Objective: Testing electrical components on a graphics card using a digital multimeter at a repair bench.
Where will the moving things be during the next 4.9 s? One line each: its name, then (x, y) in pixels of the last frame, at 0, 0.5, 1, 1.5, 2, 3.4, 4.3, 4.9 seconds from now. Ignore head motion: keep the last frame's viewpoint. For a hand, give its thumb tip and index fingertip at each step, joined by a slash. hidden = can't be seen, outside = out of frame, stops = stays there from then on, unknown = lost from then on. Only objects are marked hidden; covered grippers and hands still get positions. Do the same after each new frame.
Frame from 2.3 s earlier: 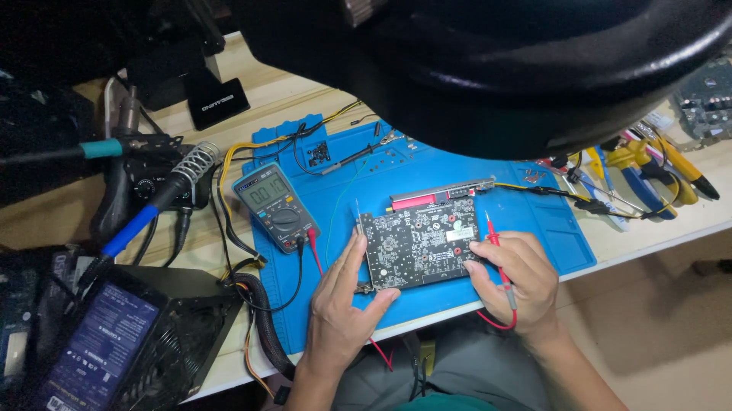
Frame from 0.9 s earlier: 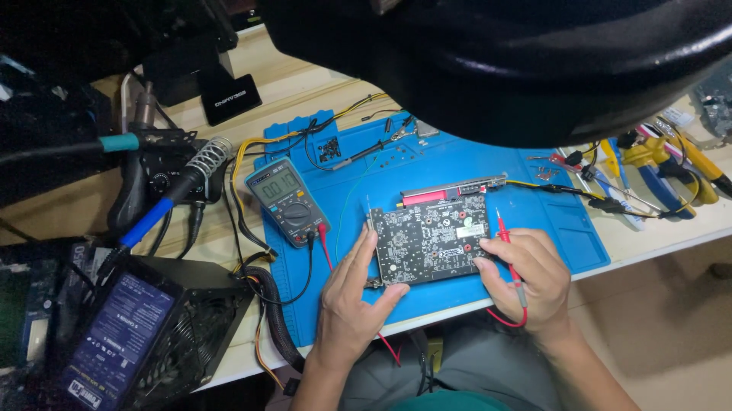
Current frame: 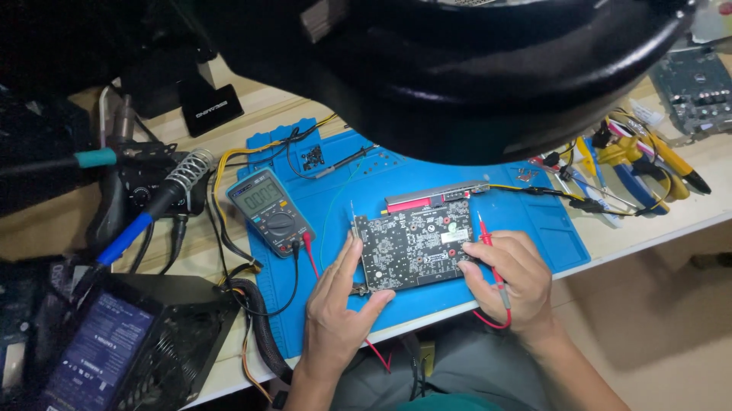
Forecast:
red multimeter probe: (494, 264) (494, 263) (495, 264) (495, 264) (495, 265) (513, 209) (506, 220) (507, 223)
right hand: (463, 264)/(470, 249) (464, 261)/(469, 249) (464, 262)/(470, 250) (465, 263)/(470, 250) (465, 266)/(470, 250) (490, 209)/(493, 199) (480, 216)/(480, 215) (482, 218)/(484, 218)

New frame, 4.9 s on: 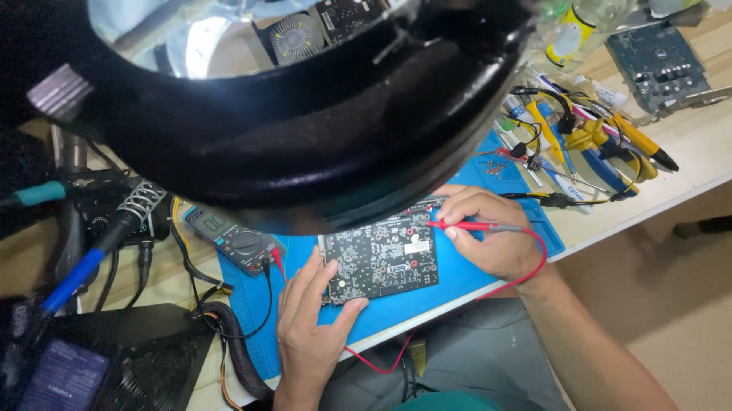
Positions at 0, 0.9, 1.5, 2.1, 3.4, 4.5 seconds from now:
black graphics card: (380, 258) (380, 257) (376, 260) (369, 270) (355, 277) (355, 276)
red multimeter probe: (471, 226) (467, 229) (470, 221) (460, 219) (440, 219) (458, 220)
left hand: (363, 300)/(334, 266) (363, 299)/(334, 263) (360, 307)/(331, 269) (351, 320)/(320, 284) (338, 324)/(308, 294) (335, 323)/(307, 294)
right hand: (447, 223)/(448, 223) (444, 228)/(444, 227) (452, 227)/(440, 214) (440, 215)/(427, 200) (413, 221)/(406, 207) (438, 215)/(427, 181)

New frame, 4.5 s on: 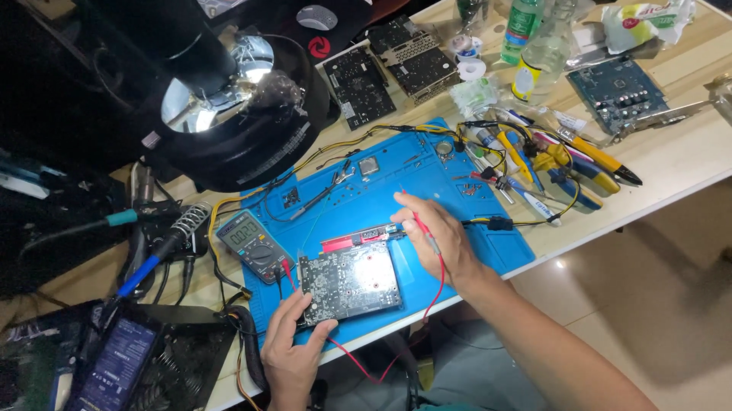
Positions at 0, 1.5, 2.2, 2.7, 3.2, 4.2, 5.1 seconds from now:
red multimeter probe: (424, 228) (409, 259) stops
right hand: (407, 225)/(398, 197) (393, 258)/(392, 259) stops

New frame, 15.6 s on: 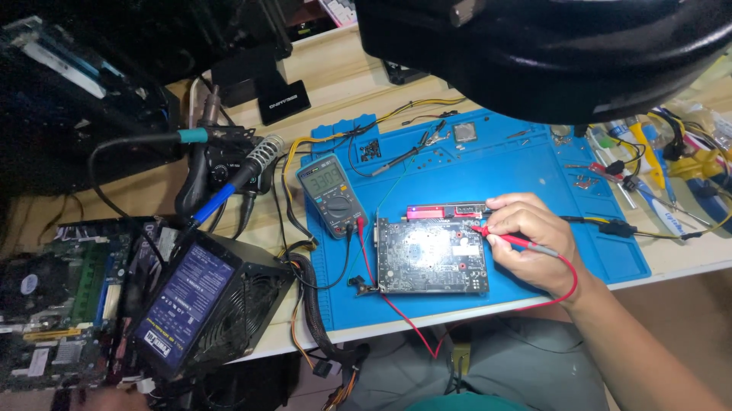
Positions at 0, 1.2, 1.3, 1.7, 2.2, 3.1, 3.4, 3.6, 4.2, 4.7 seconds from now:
black graphics card: (431, 257) (431, 257) (431, 257) (431, 257) (431, 257) (436, 253) (439, 250) (442, 250) (453, 251) (460, 250)
red multimeter probe: (516, 241) (525, 238) (528, 238) (542, 213) (519, 214) (520, 215) (520, 213) (523, 213) (528, 209) (535, 206)
right hand: (487, 233)/(489, 234) (493, 231)/(497, 232) (496, 230)/(500, 229) (522, 205)/(508, 190) (491, 213)/(487, 193) (496, 210)/(491, 195) (498, 209)/(493, 194) (500, 207)/(496, 192) (510, 202)/(503, 184) (514, 202)/(509, 184)

